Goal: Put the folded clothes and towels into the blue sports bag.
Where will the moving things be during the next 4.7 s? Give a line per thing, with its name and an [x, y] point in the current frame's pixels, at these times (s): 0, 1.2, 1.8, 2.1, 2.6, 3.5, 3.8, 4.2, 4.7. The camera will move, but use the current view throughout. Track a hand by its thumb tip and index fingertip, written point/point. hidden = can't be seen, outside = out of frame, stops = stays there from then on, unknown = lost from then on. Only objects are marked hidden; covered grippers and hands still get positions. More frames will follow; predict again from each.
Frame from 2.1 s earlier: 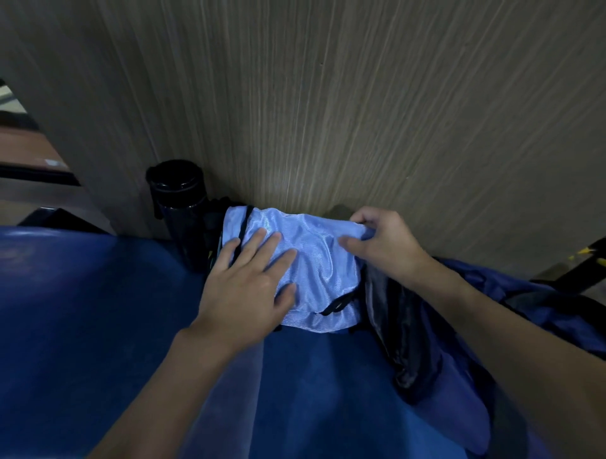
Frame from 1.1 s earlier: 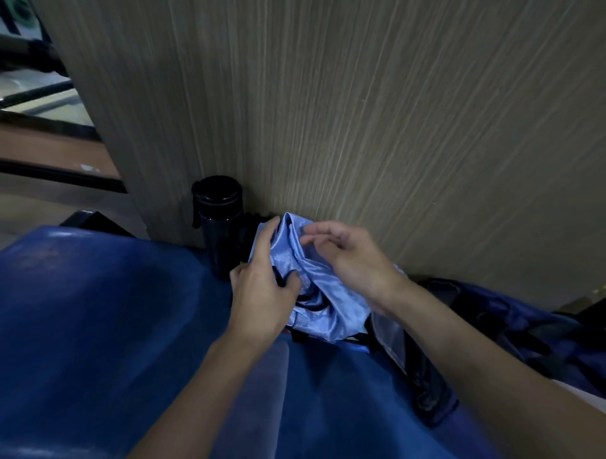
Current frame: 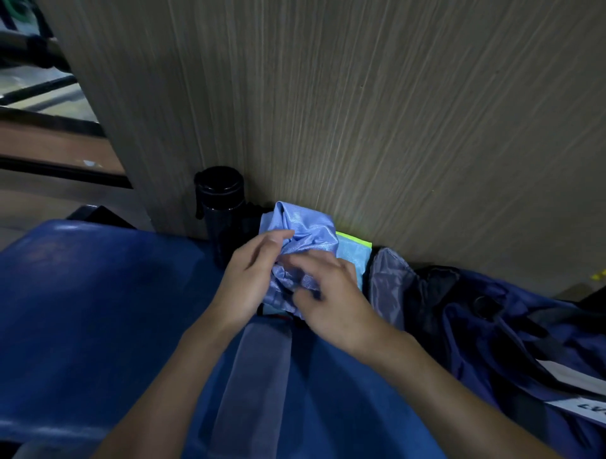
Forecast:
shiny periwinkle-blue cloth with black trim: [300, 248] [315, 263] [544, 389] outside outside outside outside outside outside
navy blue sports bag: [521, 355] [521, 355] [521, 355] [521, 355] [521, 355] [603, 441] [567, 431] outside outside
left hand: [278, 236]/[296, 229] [332, 248]/[264, 199] [523, 373]/[501, 352] outside outside [570, 383]/[583, 357] [525, 361]/[538, 357] [571, 301]/[599, 310] outside
right hand: [299, 291]/[275, 272] [315, 222]/[333, 216] [581, 395]/[600, 225] outside outside outside outside outside outside

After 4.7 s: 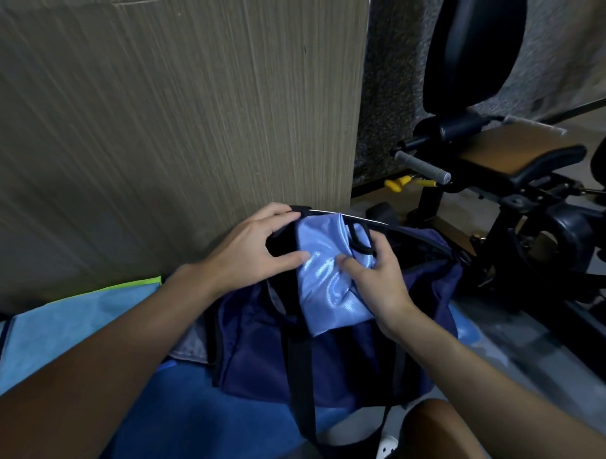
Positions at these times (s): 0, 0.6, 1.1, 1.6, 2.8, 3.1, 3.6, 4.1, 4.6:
shiny periwinkle-blue cloth with black trim: [329, 273] [302, 276] [294, 280] [274, 272] [265, 281] [260, 286] [257, 290] [226, 303] hidden
navy blue sports bag: [336, 341] [334, 324] [331, 322] [332, 319] [329, 324] [330, 324] [329, 326] [319, 333] [289, 320]
left hand: [307, 254]/[298, 214] [294, 249]/[288, 201] [269, 280]/[262, 209] [258, 289]/[261, 210] [251, 300]/[260, 221] [244, 303]/[253, 225] [248, 305]/[253, 227] [208, 293]/[230, 259] [70, 363]/[82, 336]
right hand: [339, 258]/[348, 237] [311, 263]/[315, 256] [305, 266]/[310, 261] [265, 282]/[286, 266] [261, 308]/[261, 256] [257, 312]/[259, 254] [255, 313]/[251, 256] [232, 306]/[236, 306] [93, 359]/[92, 338]

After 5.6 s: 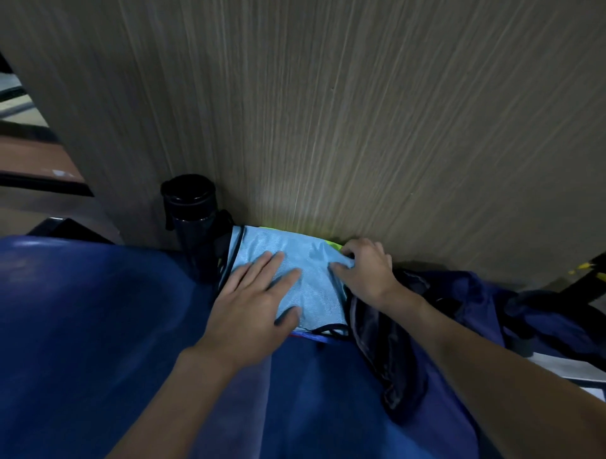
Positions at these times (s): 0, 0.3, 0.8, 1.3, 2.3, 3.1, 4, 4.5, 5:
light turquoise cloth with black trim: [294, 276] [296, 276] [286, 274] [261, 267] [398, 298] outside outside outside outside
navy blue sports bag: [492, 360] [492, 360] [492, 360] [492, 360] [492, 360] [492, 360] [492, 360] [524, 420] [521, 416]
left hand: [298, 303]/[299, 263] [297, 302]/[298, 264] [271, 247]/[275, 240] [247, 279]/[238, 235] [388, 295]/[378, 268] outside outside [573, 391]/[571, 352] [547, 330]/[575, 332]
right hand: [332, 262]/[340, 259] [326, 267]/[334, 233] [293, 244]/[311, 211] [271, 243]/[295, 217] [418, 262]/[442, 218] outside outside outside outside

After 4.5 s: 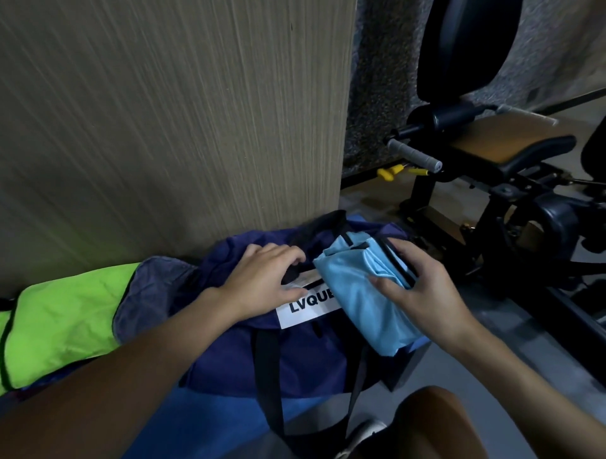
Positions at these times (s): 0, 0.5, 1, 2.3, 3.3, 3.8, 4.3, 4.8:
light turquoise cloth with black trim: [367, 293] [356, 296] [330, 280] [294, 263] [292, 270] [285, 274] [284, 277] [279, 281]
navy blue sports bag: [303, 326] [300, 324] [296, 316] [295, 308] [293, 310] [293, 312] [293, 313] [284, 332]
left hand: [309, 291]/[305, 261] [287, 253]/[293, 248] [296, 235]/[304, 206] [289, 226]/[302, 192] [290, 223]/[303, 195] [295, 223]/[306, 195] [293, 229]/[304, 197] [274, 240]/[289, 216]
right hand: [369, 275]/[374, 241] [360, 284]/[366, 236] [335, 258]/[345, 220] [285, 274]/[316, 236] [286, 276]/[304, 245] [279, 285]/[302, 253] [275, 291]/[292, 257] [275, 285]/[288, 287]

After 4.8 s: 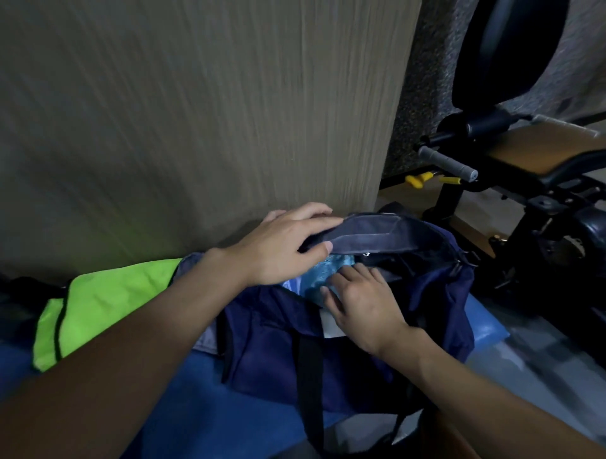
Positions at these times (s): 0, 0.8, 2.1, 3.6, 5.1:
neon green cloth with black trim: [104, 303] [104, 303] [123, 308] [83, 315] [353, 317]
navy blue sports bag: [341, 336] [241, 310] stops
left hand: [331, 243]/[340, 220] [115, 334]/[122, 302] [107, 327]/[118, 303] [70, 328]/[46, 299] [355, 307]/[373, 264]
right hand: [323, 288]/[332, 291] [142, 302]/[156, 291] [168, 283]/[169, 265] [66, 290]/[101, 262] [374, 296]/[365, 234]

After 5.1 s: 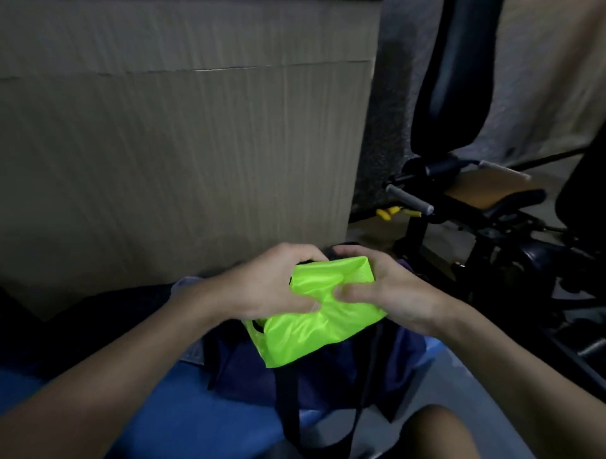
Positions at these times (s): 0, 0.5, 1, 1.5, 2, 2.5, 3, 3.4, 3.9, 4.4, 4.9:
neon green cloth with black trim: [317, 310] [355, 325] [332, 327] [334, 326] [351, 317] [340, 272] [358, 288] [363, 288] [370, 280] [358, 286] [359, 287]
navy blue sports bag: [317, 364] [317, 364] [317, 332] [315, 331] [324, 327] [328, 322] [328, 323] stops
left hand: [319, 305]/[333, 273] [365, 310]/[361, 298] [336, 310]/[328, 307] [339, 309]/[333, 301] [346, 298]/[352, 277] [328, 255]/[326, 237] [352, 277]/[349, 261] [358, 283]/[349, 266] [367, 294]/[370, 285] [356, 305]/[360, 286] [360, 306]/[361, 283]
right hand: [332, 295]/[328, 252] [371, 298]/[377, 266] [377, 292]/[375, 278] [377, 299]/[370, 258] [377, 314]/[364, 241] [376, 312]/[367, 234] [372, 313]/[368, 229] [372, 315]/[374, 231] [373, 313]/[375, 232] [374, 298]/[381, 230] [379, 311]/[377, 232]

